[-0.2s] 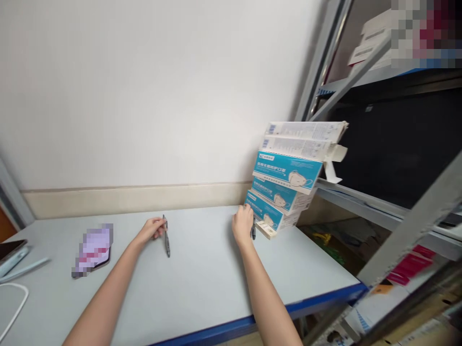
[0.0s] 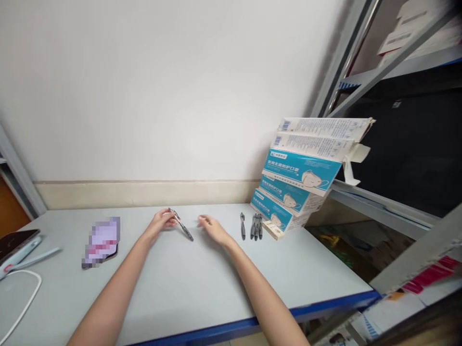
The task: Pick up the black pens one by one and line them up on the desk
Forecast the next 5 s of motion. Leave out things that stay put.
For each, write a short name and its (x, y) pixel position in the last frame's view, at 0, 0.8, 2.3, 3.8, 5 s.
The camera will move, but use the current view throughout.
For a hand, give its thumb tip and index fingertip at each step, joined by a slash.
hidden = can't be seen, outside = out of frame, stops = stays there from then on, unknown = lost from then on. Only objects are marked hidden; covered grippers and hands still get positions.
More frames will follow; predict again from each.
black pen: (181, 225) (192, 221) (194, 225) (195, 225) (193, 221)
left hand: (177, 213)/(175, 213) (182, 219)/(184, 219) (182, 222)/(180, 228) (179, 224)/(179, 229) (188, 223)/(189, 221)
right hand: (201, 219)/(197, 219) (198, 224)/(196, 230) (221, 212)/(220, 211) (213, 222)/(206, 220) (205, 223)/(201, 223)

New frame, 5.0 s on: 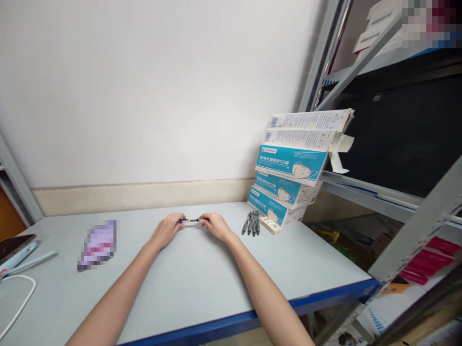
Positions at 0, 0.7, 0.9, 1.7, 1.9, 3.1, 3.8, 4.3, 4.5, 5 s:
black pen: (190, 220) (194, 222) (196, 221) (213, 214) (215, 211) (220, 212) (228, 220) (235, 225) stops
left hand: (184, 223)/(186, 221) (186, 223)/(186, 227) (185, 223)/(184, 224) (181, 211)/(182, 213) (182, 213)/(184, 217) (185, 215)/(186, 223) (184, 215)/(186, 223) (185, 219)/(186, 227) (186, 221)/(187, 227) (186, 223)/(187, 228)
right hand: (202, 222)/(198, 223) (202, 220)/(199, 221) (202, 222)/(201, 222) (203, 215)/(197, 205) (206, 216)/(201, 207) (211, 215)/(208, 209) (228, 215)/(226, 204) (215, 219)/(211, 217) (201, 227)/(198, 227) (207, 224)/(205, 224)

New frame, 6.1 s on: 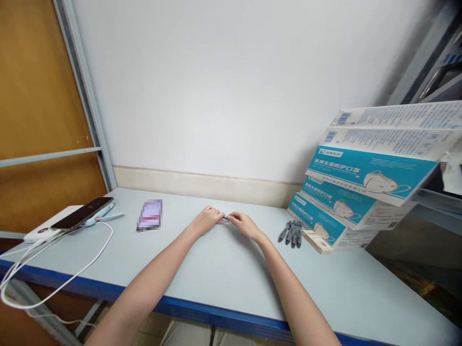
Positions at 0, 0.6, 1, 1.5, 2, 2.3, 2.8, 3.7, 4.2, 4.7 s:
right hand: (228, 216)/(227, 221) (233, 215)/(231, 218) (231, 222)/(230, 216) (231, 220)/(229, 221) (236, 220)/(232, 217) (238, 219)/(234, 216) (236, 220)/(232, 218) (234, 220)/(232, 212) (237, 214)/(232, 214) (237, 214)/(234, 216)

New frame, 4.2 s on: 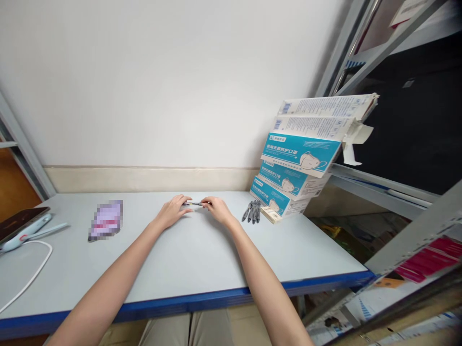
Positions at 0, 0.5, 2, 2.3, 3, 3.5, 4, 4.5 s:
black pen: (246, 212) (246, 212) (246, 212) (246, 213) (221, 195) (187, 202) stops
black pen: (195, 204) (195, 204) (186, 226) stops
left hand: (190, 206)/(191, 202) (188, 206)/(187, 206) (175, 198)/(175, 207) (175, 199)/(175, 207) (177, 200)/(176, 198) (180, 205)/(180, 207) stops
right hand: (204, 203)/(199, 205) (205, 204)/(202, 206) (197, 208)/(194, 205) (245, 209)/(251, 209) (226, 200)/(227, 201) (194, 205)/(190, 206) (196, 205)/(196, 202) (195, 205)/(196, 206)

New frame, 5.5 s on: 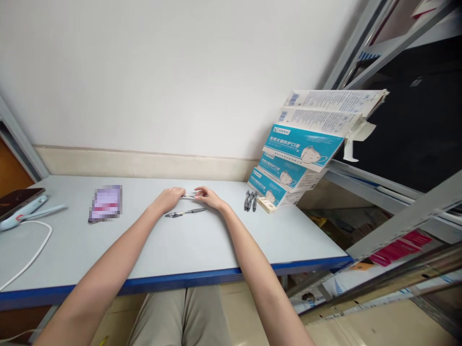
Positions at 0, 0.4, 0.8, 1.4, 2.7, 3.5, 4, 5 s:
black pen: (188, 196) (188, 191) (189, 195) (191, 190) (191, 189) (192, 189) (189, 189) (184, 205)
left hand: (180, 193)/(183, 196) (175, 192)/(179, 194) (181, 193)/(183, 196) (180, 190)/(182, 193) (185, 190)/(186, 191) (186, 190)/(186, 193) (191, 193)/(190, 192) (173, 187)/(169, 195)
right hand: (195, 195)/(194, 192) (200, 194)/(196, 193) (197, 195)/(192, 192) (199, 192)/(198, 187) (200, 190)/(198, 195) (201, 189)/(198, 192) (191, 189)/(189, 190) (168, 213)/(175, 209)

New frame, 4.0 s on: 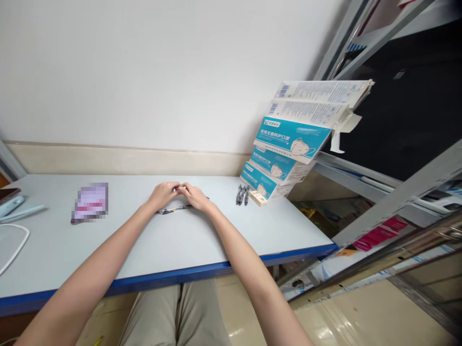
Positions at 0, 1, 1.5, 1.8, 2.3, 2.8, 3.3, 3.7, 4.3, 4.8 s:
black pen: (180, 187) (175, 204) (173, 202) (174, 201) (175, 208) stops
black pen: (239, 194) (239, 194) (239, 194) (230, 192) (215, 188) (193, 176) (171, 181) (177, 175) stops
left hand: (182, 192)/(181, 191) (163, 186)/(159, 194) (164, 186)/(159, 194) (176, 194)/(173, 195) (182, 201)/(178, 206) (176, 193)/(174, 196) (173, 194)/(175, 196) (172, 194)/(176, 194) (172, 195)/(174, 196) (172, 194)/(173, 197)
right hand: (181, 188)/(180, 189) (157, 213)/(165, 208) (222, 183)/(222, 181) (239, 188)/(238, 186) (223, 189)/(221, 186) (197, 184)/(198, 182) (177, 189)/(173, 191) stops

